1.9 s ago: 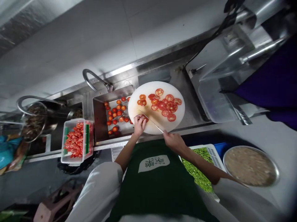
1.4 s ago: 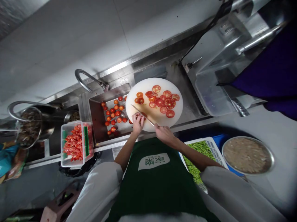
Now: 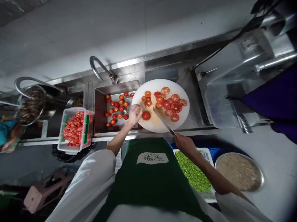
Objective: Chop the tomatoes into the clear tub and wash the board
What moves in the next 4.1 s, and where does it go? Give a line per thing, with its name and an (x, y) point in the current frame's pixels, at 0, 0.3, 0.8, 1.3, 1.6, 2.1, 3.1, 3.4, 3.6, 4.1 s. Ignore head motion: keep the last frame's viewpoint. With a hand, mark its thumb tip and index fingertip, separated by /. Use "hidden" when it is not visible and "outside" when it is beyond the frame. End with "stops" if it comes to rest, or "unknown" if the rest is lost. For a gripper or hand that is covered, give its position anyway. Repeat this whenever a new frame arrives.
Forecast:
steel cleaver: (165, 123) (158, 124) (157, 123) (157, 126) (155, 126) (163, 125) (157, 122) (160, 128) (160, 128) (153, 122)
red tomato: (146, 115) (148, 117) stops
left hand: (142, 108)/(142, 109) (148, 118)/(149, 118) (148, 117)/(149, 118) (147, 118)/(148, 120) (146, 118)/(148, 119) (150, 122)/(151, 115) (150, 122)/(152, 120) (150, 122)/(153, 119) (148, 122)/(149, 119) (149, 122)/(150, 121)
right hand: (176, 137)/(176, 140) (166, 139)/(168, 141) (167, 138)/(167, 138) (167, 141)/(167, 141) (165, 139)/(166, 139) (172, 142)/(173, 144) (165, 138)/(167, 139) (169, 143)/(171, 145) (169, 143)/(171, 145) (161, 138)/(163, 138)

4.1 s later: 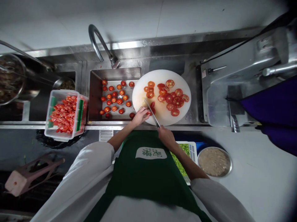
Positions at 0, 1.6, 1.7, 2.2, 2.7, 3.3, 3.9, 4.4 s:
steel cleaver: (153, 114) (162, 115) (161, 115) (155, 121) (154, 115) (152, 107) (171, 117) (163, 122)
left hand: (149, 114)/(150, 114) (157, 110)/(159, 102) (155, 109)/(158, 102) (155, 110)/(158, 103) (148, 105)/(150, 97) (146, 103)/(147, 97) (155, 109)/(153, 102) (159, 118)/(159, 109)
right hand: (160, 130)/(161, 131) (160, 124)/(161, 129) (158, 126)/(160, 130) (151, 128)/(152, 133) unknown

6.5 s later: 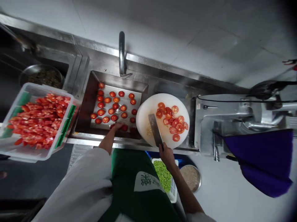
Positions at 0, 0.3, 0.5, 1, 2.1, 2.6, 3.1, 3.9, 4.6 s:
steel cleaver: (155, 131) (156, 129) (160, 130) (161, 130) (159, 127) (164, 134) (161, 136) (160, 139) (165, 143)
red tomato: hidden hidden (132, 121) (156, 132) (155, 132) (155, 130) (155, 131) (154, 131) (150, 128)
right hand: (161, 146)/(161, 146) (162, 143)/(161, 144) (165, 144)/(164, 145) (167, 148)/(163, 145) (164, 144)/(161, 139) (172, 149)/(169, 147) (168, 155)/(165, 153) (168, 155)/(166, 156) (171, 158)/(169, 159)

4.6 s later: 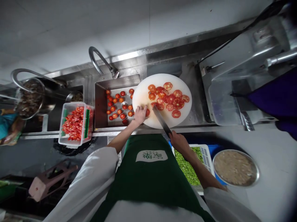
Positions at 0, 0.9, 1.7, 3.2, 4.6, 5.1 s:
steel cleaver: (162, 121) (152, 121) (158, 122) (154, 115) (151, 117) (146, 118)
red tomato: (146, 112) (145, 114) (148, 114) (149, 115) (153, 113) (153, 113)
left hand: (146, 117)/(146, 107) (144, 114)/(145, 113) (149, 117)/(150, 111) (148, 118)/(148, 117) (135, 102)/(131, 100) (138, 115)/(139, 115)
right hand: (169, 134)/(170, 136) (158, 133)/(159, 134) (166, 135)/(167, 136) (161, 131)/(163, 132) (158, 130)/(160, 131) (155, 131)/(157, 132)

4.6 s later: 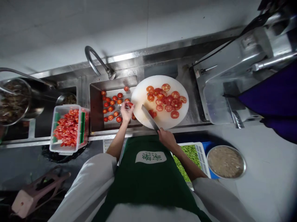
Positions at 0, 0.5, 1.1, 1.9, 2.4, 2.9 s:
steel cleaver: (151, 118) (146, 120) (158, 129) (145, 120) (171, 125) hidden
red tomato: (152, 114) (152, 114) (152, 114) (152, 114) (152, 114) (158, 117)
left hand: (135, 104)/(130, 102) (138, 117)/(139, 117) (138, 118)/(141, 115) (138, 117)/(139, 118) (150, 119)/(150, 109) (160, 120)/(160, 115)
right hand: (158, 131)/(160, 133) (155, 133)/(157, 134) (168, 143)/(170, 145) (154, 133)/(156, 134) (172, 138)/(177, 146) unknown

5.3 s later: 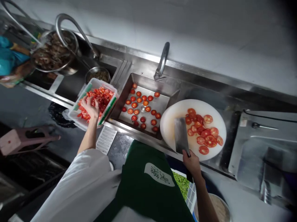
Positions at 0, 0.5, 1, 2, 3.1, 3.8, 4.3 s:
steel cleaver: (181, 136) (181, 137) (181, 136) (182, 142) (179, 143) (188, 148) (186, 145)
red tomato: (143, 120) (144, 120) (151, 120) (180, 138) (180, 137) (187, 139) (188, 139)
left hand: (98, 98)/(95, 100) (149, 127)/(147, 120) (153, 121)/(154, 119) (172, 135)/(174, 133) (172, 135)/(174, 131) (179, 136)/(179, 137) (179, 137)/(178, 137)
right hand: (182, 149)/(184, 155) (180, 151)/(180, 154) (181, 150)/(180, 151) (193, 166)/(188, 161) (188, 161)/(184, 158) (196, 171)/(192, 168) (193, 167)/(190, 165)

